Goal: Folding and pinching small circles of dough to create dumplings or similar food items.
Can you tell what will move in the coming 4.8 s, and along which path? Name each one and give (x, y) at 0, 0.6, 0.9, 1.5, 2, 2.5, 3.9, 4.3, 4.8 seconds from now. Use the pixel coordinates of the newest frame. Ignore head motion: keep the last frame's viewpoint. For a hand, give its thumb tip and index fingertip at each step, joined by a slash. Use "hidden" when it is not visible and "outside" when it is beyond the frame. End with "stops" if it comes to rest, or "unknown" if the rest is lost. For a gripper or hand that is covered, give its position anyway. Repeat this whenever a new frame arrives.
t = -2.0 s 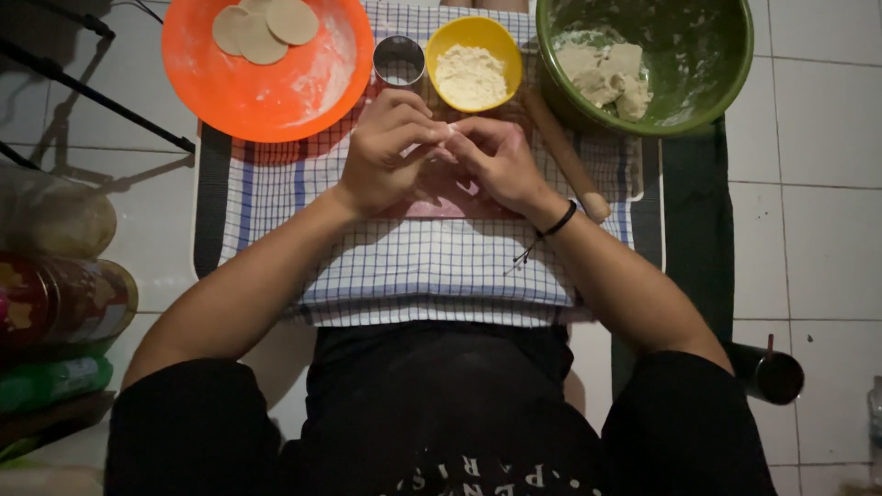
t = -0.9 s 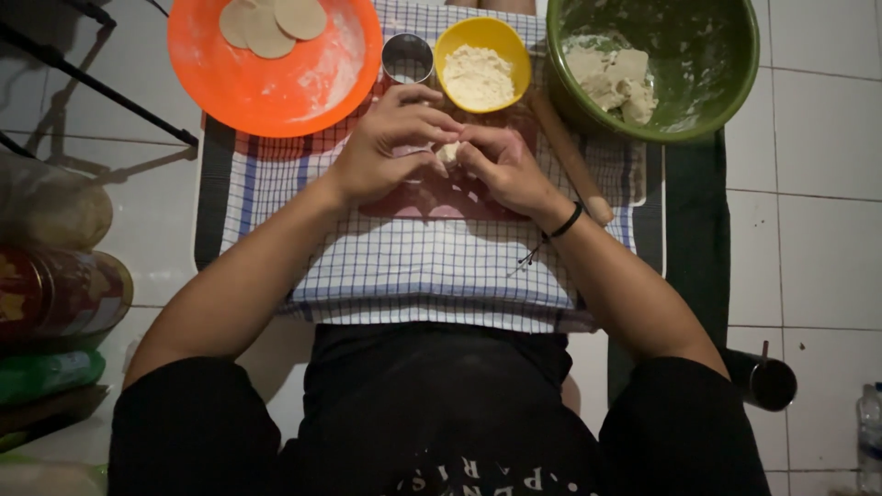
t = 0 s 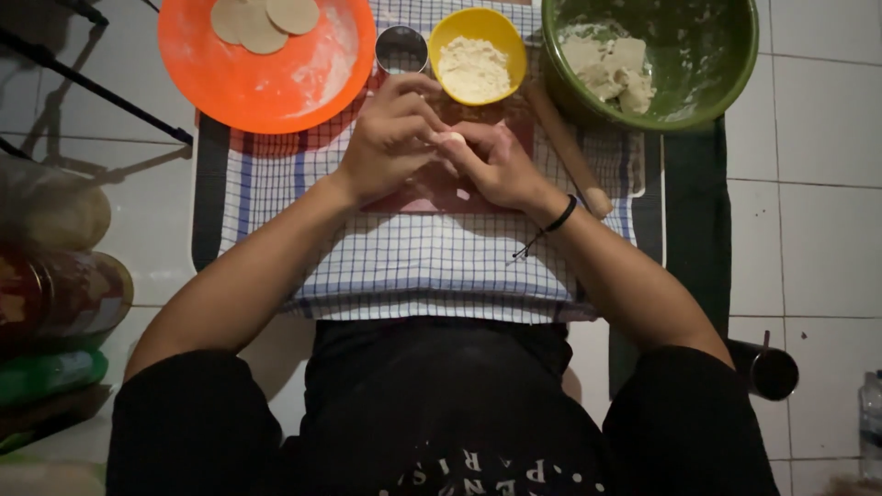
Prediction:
small piece of pale dough: (455, 139) (461, 142) (452, 137) (445, 123) (449, 129) (451, 138) (446, 125) (444, 157) (442, 125)
left hand: (456, 147)/(442, 143) (459, 149)/(461, 136) (448, 139)/(452, 119) (439, 128)/(443, 98) (449, 129)/(453, 115) (447, 139)/(452, 129) (437, 117)/(446, 98) (435, 159)/(446, 137) (430, 113)/(440, 102)
right hand: (441, 141)/(444, 165) (451, 140)/(457, 167) (479, 113)/(442, 156) (452, 121)/(447, 149) (451, 122)/(454, 165) (452, 135)/(473, 172) (437, 134)/(445, 153) (432, 163)/(452, 186) (440, 144)/(430, 138)

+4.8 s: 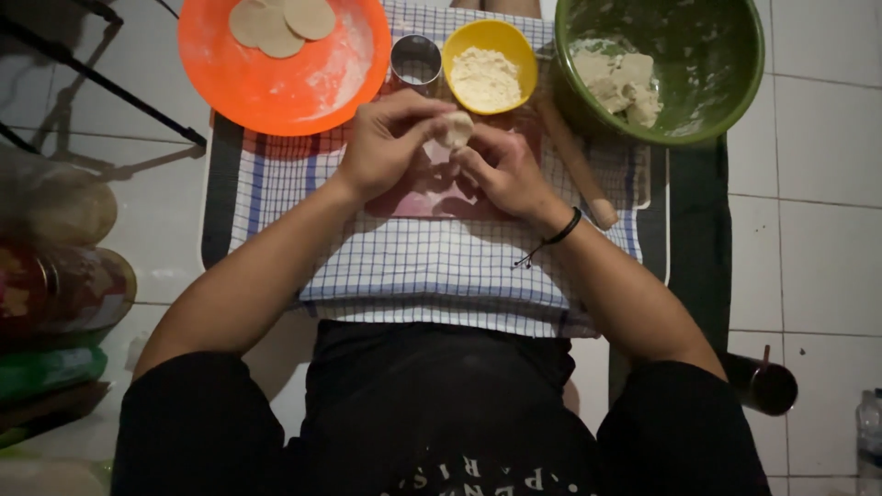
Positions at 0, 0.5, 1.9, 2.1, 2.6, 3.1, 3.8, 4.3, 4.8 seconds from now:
left hand: (444, 119)/(455, 109) (460, 157)/(459, 126) (463, 163)/(463, 121) (456, 154)/(452, 127) (455, 143)/(447, 135) (452, 142)/(441, 138) (449, 118)/(450, 111) (454, 135)/(456, 109) (450, 135)/(456, 117)
right hand: (454, 150)/(443, 144) (459, 137)/(455, 149) (456, 143)/(458, 127) (449, 153)/(449, 140) (454, 147)/(454, 135) (451, 146)/(454, 130) (442, 144)/(447, 123) (445, 148)/(449, 137) (444, 144)/(444, 132)

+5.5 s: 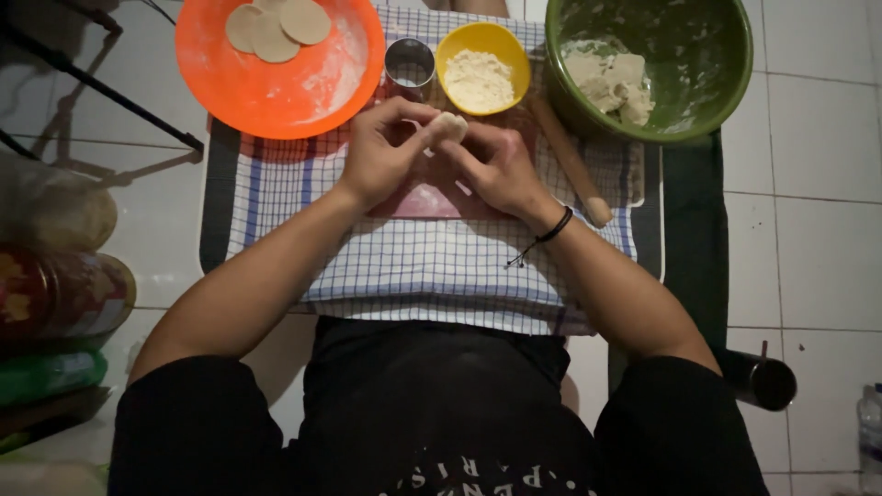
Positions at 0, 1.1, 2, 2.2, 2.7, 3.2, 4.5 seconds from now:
left hand: (448, 119)/(445, 109) (439, 136)/(451, 115) (433, 119)/(449, 105) (435, 123)/(439, 99) (444, 130)/(443, 112) (434, 117)/(437, 95) (450, 132)/(450, 112)
right hand: (434, 142)/(439, 144) (441, 152)/(456, 170) (461, 128)/(446, 127) (455, 128)/(447, 137) (441, 141)/(442, 143) (439, 158)/(449, 99) (451, 133)/(451, 120)

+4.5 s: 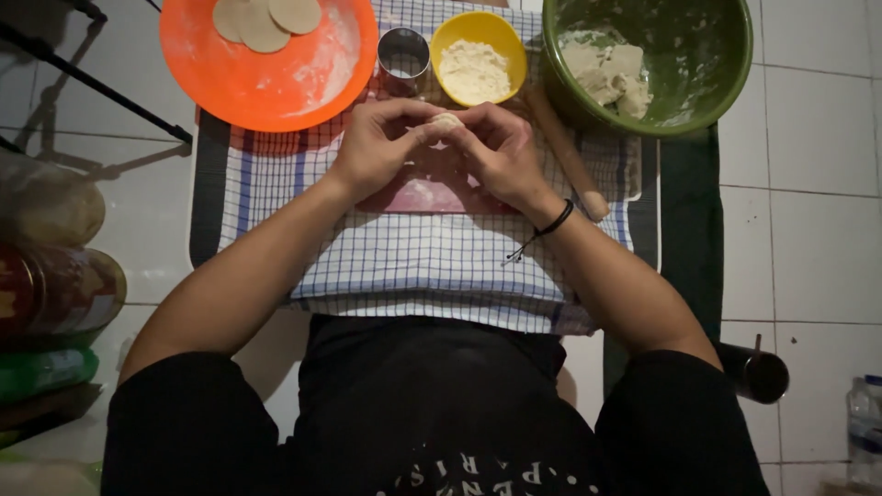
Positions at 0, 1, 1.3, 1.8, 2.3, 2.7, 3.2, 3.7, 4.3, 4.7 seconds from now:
left hand: (446, 124)/(445, 104) (442, 122)/(442, 105) (444, 124)/(445, 115) (447, 127)/(443, 116) (440, 114)/(443, 108) (438, 115)/(447, 110) (441, 127)/(453, 121) (443, 120)/(450, 115) (432, 117)/(445, 102) (433, 129)/(437, 125)
right hand: (447, 125)/(446, 112) (447, 129)/(447, 109) (446, 133)/(442, 114) (443, 134)/(444, 119) (454, 123)/(443, 111) (429, 150)/(448, 92) (440, 145)/(443, 111) (441, 148)/(447, 103) (453, 138)/(443, 102) (436, 154)/(439, 138)

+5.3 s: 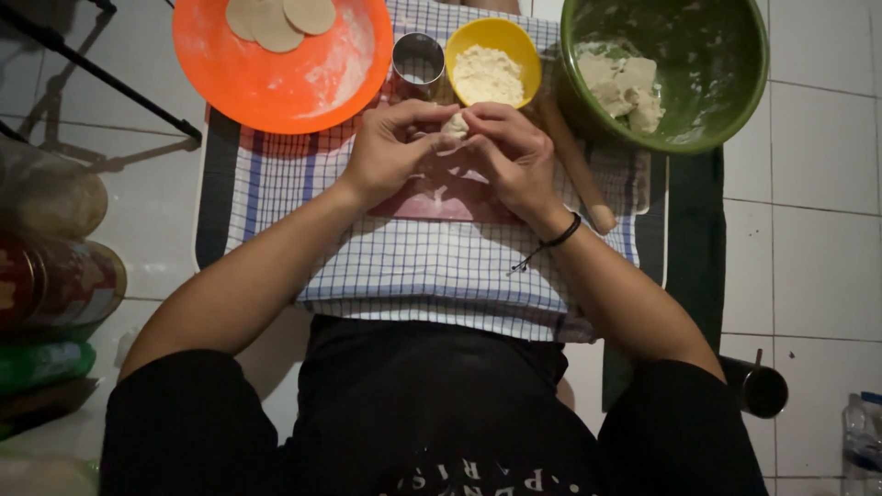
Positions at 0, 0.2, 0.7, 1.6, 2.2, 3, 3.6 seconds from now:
small piece of pale dough: (456, 127) (462, 121) (465, 129) (463, 119) (468, 115) (466, 125) (474, 128)
left hand: (461, 139)/(458, 103) (461, 148)/(460, 96) (461, 138)/(466, 122) (454, 124)/(459, 101) (459, 127)/(465, 103) (460, 127)/(462, 112) (473, 136)/(471, 118)
right hand: (465, 135)/(465, 116) (466, 127)/(471, 103) (463, 135)/(461, 115) (464, 132)/(465, 107) (475, 124)/(466, 102) (480, 127)/(467, 121) (480, 115)/(473, 119)

